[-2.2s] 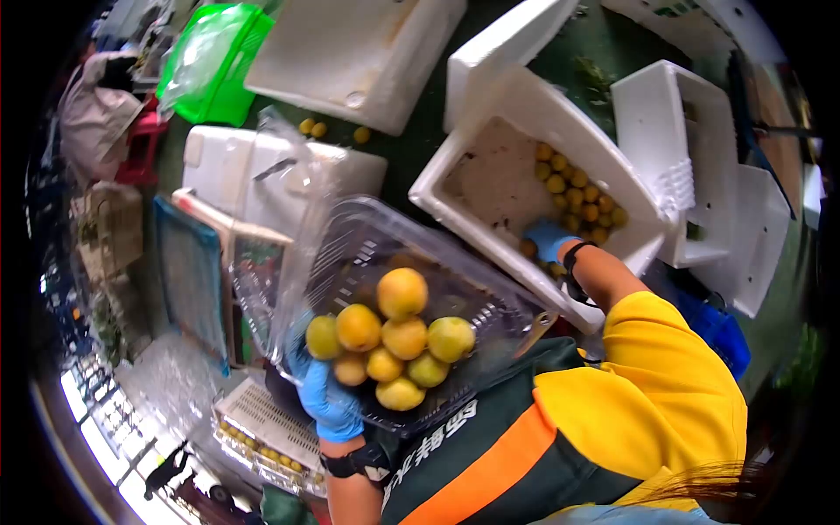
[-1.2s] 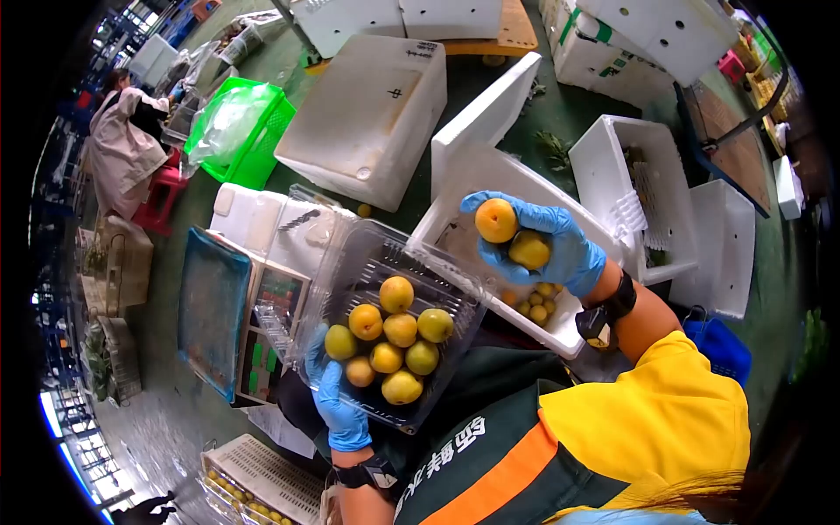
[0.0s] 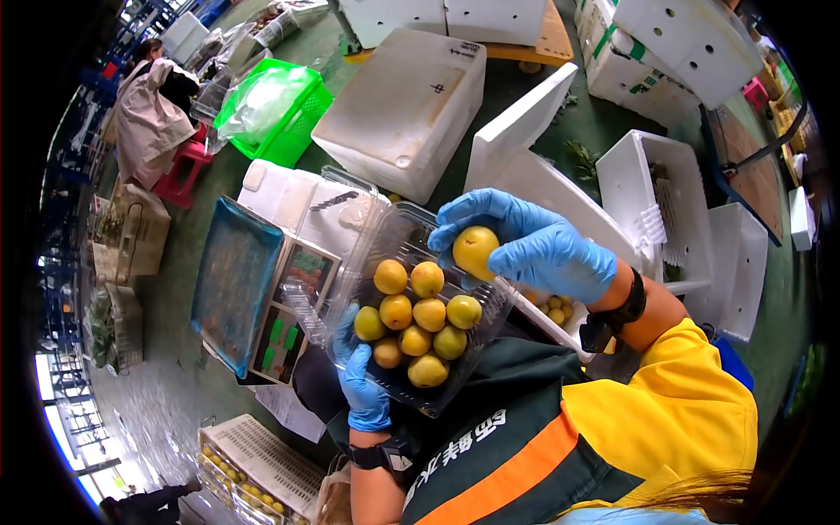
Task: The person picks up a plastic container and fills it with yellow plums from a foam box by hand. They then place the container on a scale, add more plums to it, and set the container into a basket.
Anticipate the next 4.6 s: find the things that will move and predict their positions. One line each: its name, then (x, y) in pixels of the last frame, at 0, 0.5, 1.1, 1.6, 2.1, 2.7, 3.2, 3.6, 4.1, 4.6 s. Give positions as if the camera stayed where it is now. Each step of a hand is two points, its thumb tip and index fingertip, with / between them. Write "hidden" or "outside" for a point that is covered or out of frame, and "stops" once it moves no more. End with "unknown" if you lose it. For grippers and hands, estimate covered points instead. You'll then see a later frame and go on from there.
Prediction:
clear plastic clamshell container: (407, 304) (403, 305) (399, 306) (399, 307) (394, 303) (408, 311) (413, 318) (421, 304) (426, 306) (428, 299)
pair of yellow plums: (476, 251) (487, 285) (396, 275) (428, 300) (440, 313) (640, 205) hidden hidden hidden hidden
pair of greenish-yellow plums: hidden hidden hidden hidden hidden hidden hidden hidden (549, 229) (573, 188)
left hand: (367, 344)/(358, 310) (366, 347)/(357, 311) (370, 346)/(354, 312) (368, 348)/(355, 315) (368, 344)/(364, 314) (363, 351)/(361, 315) (362, 342)/(355, 313) (371, 326)/(355, 299) stops
right hand: (492, 268)/(446, 205) (498, 318)/(454, 234) (396, 288)/(408, 265) (434, 325)/(391, 289) (454, 352)/(404, 307) (646, 189)/(637, 188) (542, 241)/(531, 214) (542, 247)/(537, 232) (543, 233)/(549, 226) (586, 153)/(545, 167)

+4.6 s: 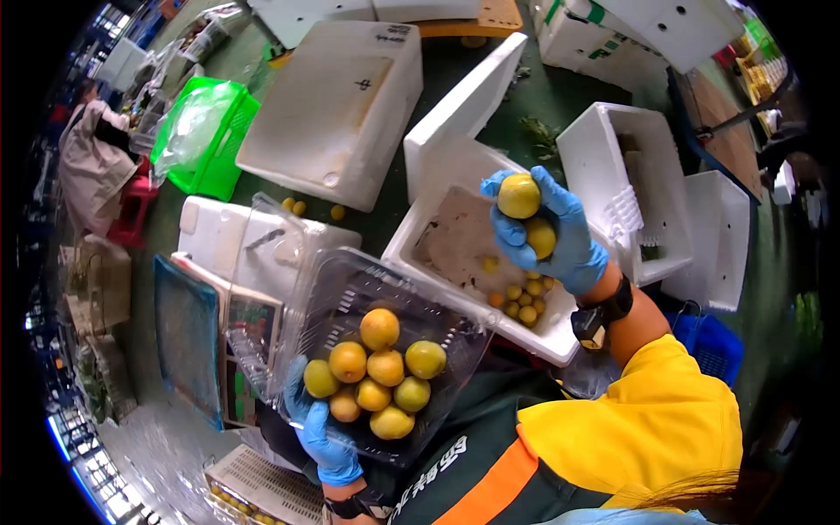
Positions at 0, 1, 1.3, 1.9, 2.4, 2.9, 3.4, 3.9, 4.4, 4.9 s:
clear plastic clamshell container: (370, 354) (369, 360) (376, 354) (372, 356) (347, 359) (362, 361) (368, 353) (361, 346) (358, 356) (363, 349)
pair of greenish-yellow plums: (528, 215) (370, 344) (378, 338) (376, 324) (369, 328) (363, 330) (374, 330) (382, 315) hidden hidden
handful of three yellow plums: hidden hidden (492, 263) (535, 248) (339, 349) (360, 328) (374, 329) (389, 307) stops
pair of yellow plums: hidden hidden hidden hidden hidden hidden hidden (498, 242) (362, 348) (366, 342)
right hand: (543, 165)/(487, 190) (510, 263)/(502, 249) (489, 276)/(488, 256) (572, 176)/(513, 212) (370, 369)/(324, 338) (469, 227)/(464, 213) (512, 301)/(508, 281) (529, 285)/(485, 227) (479, 236)/(475, 221) (521, 316)/(520, 308)

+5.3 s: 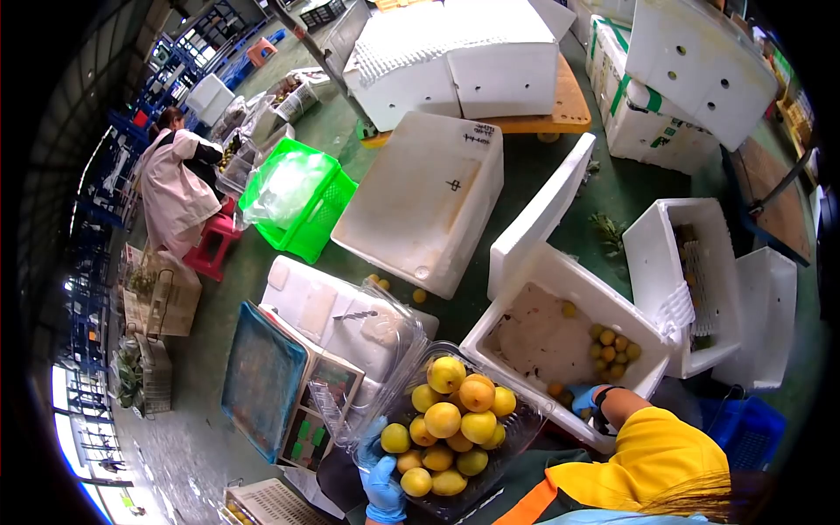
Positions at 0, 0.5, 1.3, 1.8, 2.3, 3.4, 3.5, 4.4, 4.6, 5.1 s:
clear plastic clamshell container: (436, 423) (439, 427) (423, 435) (418, 436) (415, 434) (427, 444) (428, 446) (428, 434) (434, 434) (412, 436)
handful of three yellow plums: (469, 398) (467, 395) (457, 397) (452, 395) (450, 396) (431, 431) (430, 434) (439, 408) (443, 404) (451, 390)
pair of yellow plums: (442, 420) (441, 418) (441, 415) (436, 412) (427, 422) hidden hidden (412, 436) (415, 432) (423, 423)
handful of yellow plums: hidden (586, 397) (457, 433) (426, 440) (465, 438) (483, 471) (482, 474) (483, 441) (487, 432) (484, 439)
pair of orange-yellow plums: hidden hidden hidden hidden hidden hidden hidden (578, 373) (568, 417) (426, 473)
left hand: (394, 457)/(382, 424) (393, 461)/(380, 426) (388, 461)/(376, 433) (366, 454)/(376, 433) (357, 462)/(373, 435) (346, 455)/(359, 441) (348, 453)/(361, 439) (355, 457)/(372, 438) (353, 458)/(369, 433) (348, 460)/(376, 434)
right hand: (577, 411)/(570, 397) (574, 389)/(575, 377) (460, 435)/(438, 382) (439, 446)/(414, 414) (475, 439)/(442, 436) (578, 322)/(579, 319) (580, 329)/(579, 324) (577, 408)/(563, 337) (572, 462)/(546, 372) (447, 492)/(397, 485)

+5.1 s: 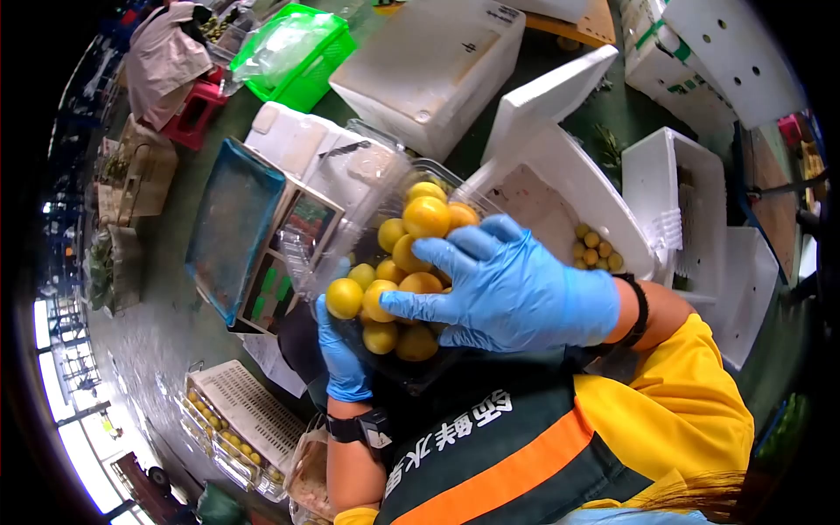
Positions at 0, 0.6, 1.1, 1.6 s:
clear plastic clamshell container: (396, 269) (407, 291) (423, 268) (425, 265)
handful of three yellow plums: (449, 217) (413, 258) (458, 238) (462, 232)
pair of yellow plums: (411, 253) (373, 290) (418, 267) (422, 258)
handful of yellow plums: (470, 296) (463, 309) (506, 281) (506, 272)
pair of orange-yellow plums: (423, 291) (410, 352) (445, 330) (448, 323)
left hand: (318, 294)/(354, 265) (305, 305)/(327, 290) (318, 290)/(346, 268) (328, 284)/(357, 258)
right hand: (442, 328)/(386, 300) (569, 296)/(564, 292) (553, 309)/(555, 306) (585, 216)/(569, 192)

